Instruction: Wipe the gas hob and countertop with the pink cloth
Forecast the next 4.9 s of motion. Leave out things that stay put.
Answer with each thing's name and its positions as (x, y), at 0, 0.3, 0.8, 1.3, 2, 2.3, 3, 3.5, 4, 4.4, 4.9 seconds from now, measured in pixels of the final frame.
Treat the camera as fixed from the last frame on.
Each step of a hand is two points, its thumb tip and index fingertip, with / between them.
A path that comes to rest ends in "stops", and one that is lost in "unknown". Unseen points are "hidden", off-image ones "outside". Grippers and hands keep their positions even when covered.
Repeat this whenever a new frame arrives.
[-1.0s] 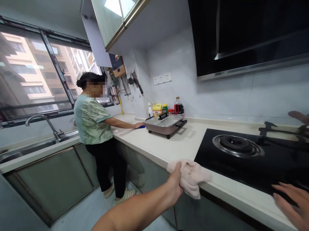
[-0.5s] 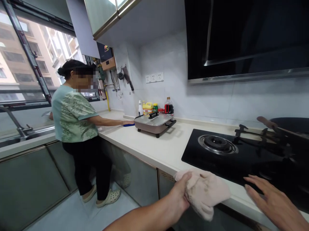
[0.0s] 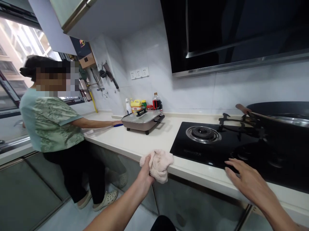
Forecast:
pink cloth: (159, 164) (203, 181) (207, 179) (199, 182) (305, 211) outside (238, 187) (199, 165) (194, 151) (221, 147) (220, 131)
left hand: (152, 152)/(157, 152) (188, 166)/(196, 168) (200, 169)/(210, 171) (169, 173)/(169, 175) (159, 146)/(158, 148) (160, 145)/(158, 147) (160, 146)/(160, 148) (157, 146)/(159, 149) (157, 148)/(159, 151) (150, 144)/(151, 145) (151, 146)/(152, 147)
right hand: (227, 169)/(224, 163) (227, 167)/(225, 163) (200, 192)/(196, 172) (191, 185)/(190, 168) (290, 218)/(289, 196) outside (232, 200)/(222, 173) (208, 151)/(210, 140) (192, 156)/(192, 148) (214, 141)/(218, 140) (215, 127)/(221, 128)

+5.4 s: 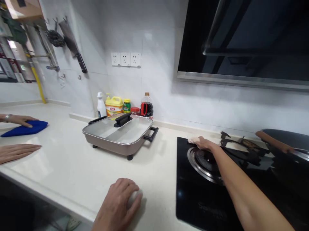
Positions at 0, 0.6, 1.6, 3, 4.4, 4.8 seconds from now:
pink cloth: (194, 141) (165, 145) (168, 169) outside (132, 221) outside
left hand: (140, 194)/(140, 194) (135, 190)/(136, 191) (107, 177)/(107, 174) (103, 175)/(103, 176) (101, 167)/(101, 170) (99, 166)/(100, 169)
right hand: (195, 141)/(197, 138) (163, 150)/(165, 141) (168, 173)/(166, 160) outside outside/(128, 216) outside

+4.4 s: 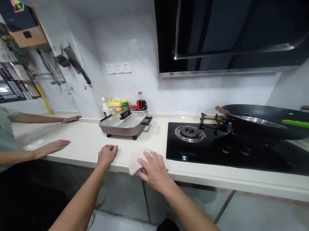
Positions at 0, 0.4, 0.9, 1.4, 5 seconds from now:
pink cloth: (141, 163) (205, 166) (214, 146) (181, 146) (246, 142)
right hand: (140, 174)/(139, 161) (206, 173)/(206, 165) (214, 149)/(213, 145) (176, 148)/(178, 142) (253, 146)/(251, 143)

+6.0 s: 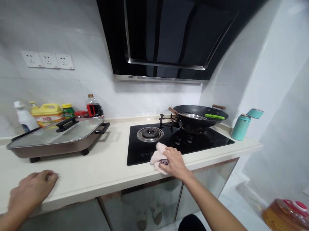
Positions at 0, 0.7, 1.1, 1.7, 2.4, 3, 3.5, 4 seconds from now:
pink cloth: (160, 158) (167, 166) (204, 152) (143, 173) (230, 150) (231, 161) (189, 177) (136, 200)
left hand: (59, 173)/(55, 176) (120, 164)/(119, 164) (121, 165)/(120, 165) (120, 164)/(118, 165) (118, 162)/(116, 165) (121, 163)/(118, 166) (122, 164)/(121, 165) (121, 165)/(121, 166)
right hand: (161, 166)/(162, 156) (172, 178)/(167, 164) (204, 155)/(207, 152) (145, 187)/(143, 172) (228, 154)/(235, 151) (226, 148)/(227, 157) (188, 161)/(188, 169) (139, 178)/(137, 185)

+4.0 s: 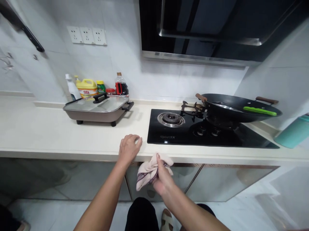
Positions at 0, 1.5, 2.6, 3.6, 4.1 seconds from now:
pink cloth: (152, 171) (202, 158) (104, 155) (205, 159) (147, 156)
left hand: (140, 139)/(140, 140) (214, 161)/(202, 145) (101, 164)/(102, 145) (205, 165)/(207, 157) (143, 168)/(146, 154)
right hand: (156, 153)/(153, 159) (206, 139)/(202, 139) (205, 142)/(203, 140) stops

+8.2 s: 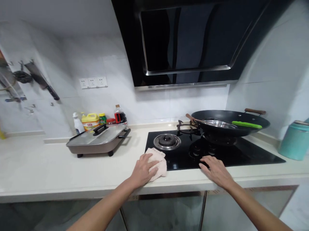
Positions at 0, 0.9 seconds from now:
pink cloth: (156, 163) (188, 136)
left hand: (157, 168)/(160, 162) (189, 136)/(190, 135)

